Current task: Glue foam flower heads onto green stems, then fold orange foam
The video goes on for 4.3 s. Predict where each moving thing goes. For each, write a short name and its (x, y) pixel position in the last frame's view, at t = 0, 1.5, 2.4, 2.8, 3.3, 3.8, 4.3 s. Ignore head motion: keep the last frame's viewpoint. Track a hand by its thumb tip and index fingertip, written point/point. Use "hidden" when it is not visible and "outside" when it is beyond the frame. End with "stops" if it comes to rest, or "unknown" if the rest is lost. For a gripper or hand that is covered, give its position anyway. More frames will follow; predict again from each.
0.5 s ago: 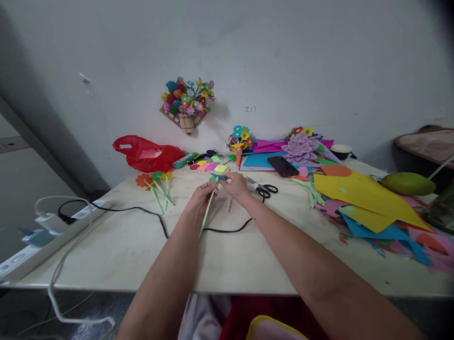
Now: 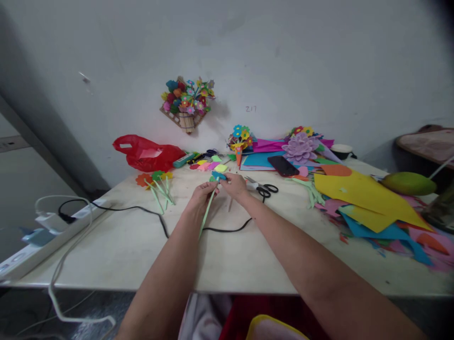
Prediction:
right hand: (221, 180)/(219, 180) (220, 180)/(223, 185) (225, 178)/(225, 182) (222, 179)/(221, 181) (227, 177)/(223, 170) (222, 175)/(218, 177) (220, 173)/(220, 180)

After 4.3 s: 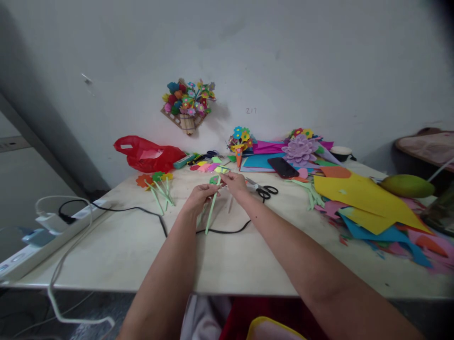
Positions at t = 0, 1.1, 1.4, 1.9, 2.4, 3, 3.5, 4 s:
blue foam flower on green stem: (215, 194) (196, 174) (206, 177) (215, 179) (218, 184) (218, 185) (188, 176) (190, 173)
left hand: (219, 187)/(219, 191) (200, 175)/(199, 175) (209, 178)/(209, 177) (216, 180)/(216, 179) (220, 181)/(220, 178) (222, 179)/(222, 176) (193, 175)/(191, 175) (197, 175)/(196, 176)

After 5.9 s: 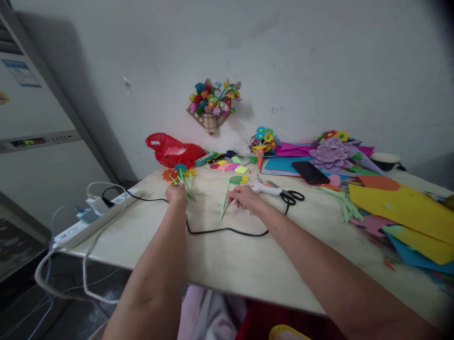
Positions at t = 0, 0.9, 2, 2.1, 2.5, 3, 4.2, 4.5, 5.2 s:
blue foam flower on green stem: (182, 178) (195, 178) stops
left hand: (186, 183)/(182, 186) (237, 178)/(237, 185) (238, 177)/(238, 184) (238, 177)/(238, 184) (229, 175)/(230, 182) (231, 177)/(227, 184) (204, 175)/(205, 182) unknown
right hand: (227, 193)/(230, 200) (241, 180)/(241, 184) (239, 179)/(241, 184) (239, 179)/(242, 184) (233, 182)/(239, 185) (240, 179)/(244, 182) unknown

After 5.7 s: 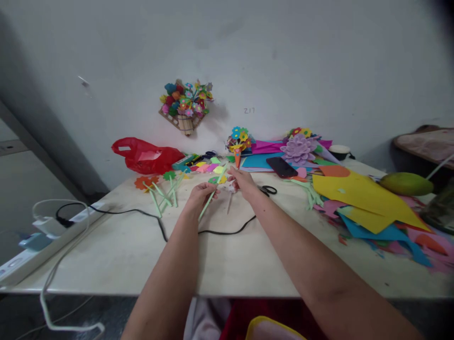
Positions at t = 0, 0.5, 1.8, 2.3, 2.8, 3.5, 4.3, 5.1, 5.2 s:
blue foam flower on green stem: (182, 181) (195, 178) hidden (159, 182) (162, 184) stops
bare light green stem: (212, 195) (220, 199) (220, 209) (223, 210) (225, 207) (221, 201) (226, 209) (212, 213) (212, 213)
left hand: (218, 187)/(215, 189) (205, 183)/(203, 192) unknown
right hand: (230, 167)/(228, 174) (232, 169)/(231, 174) (205, 173)/(202, 183) (209, 176)/(206, 186) (216, 172)/(211, 180) (232, 169)/(231, 175) (229, 174)/(232, 180) (225, 181)/(229, 187) (225, 181)/(229, 186)

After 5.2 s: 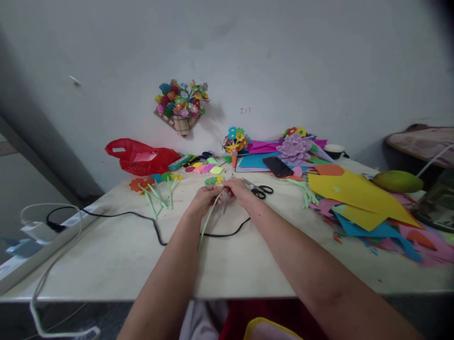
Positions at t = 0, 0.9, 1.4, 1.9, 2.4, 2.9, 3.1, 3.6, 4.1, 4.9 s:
white hot glue gun: (244, 185) (233, 186) (237, 177) (236, 176) stops
left hand: (224, 188)/(223, 191) (214, 185)/(211, 186) stops
right hand: (222, 181)/(225, 187) (238, 190)/(239, 183) (233, 184)/(236, 183) (229, 181)/(235, 185) (228, 183)/(235, 188) stops

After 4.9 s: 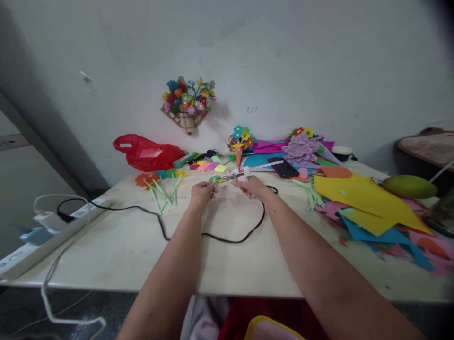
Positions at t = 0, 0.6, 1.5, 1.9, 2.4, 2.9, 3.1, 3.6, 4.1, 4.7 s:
bare light green stem: (206, 208) (204, 206) (204, 207) (204, 207) (204, 207) (201, 206) (199, 206) (197, 210) (200, 210) (201, 209)
white hot glue gun: (238, 176) (239, 178) (240, 172) (239, 174) (239, 174) (241, 174) (236, 181) (234, 186) stops
left hand: (217, 183)/(215, 186) (215, 181)/(214, 180) (214, 180)/(213, 180) (214, 181)/(213, 181) (214, 180)/(214, 181) (208, 178)/(207, 178) (203, 176)/(202, 176) (202, 178)/(203, 178) stops
right hand: (231, 183)/(241, 188) (235, 185)/(240, 183) (234, 178)/(238, 183) (232, 180)/(237, 185) (232, 180)/(238, 185) (234, 181)/(239, 183) (239, 186)/(242, 182) (238, 182)/(243, 180) (222, 186)/(221, 186) (224, 177)/(223, 178)

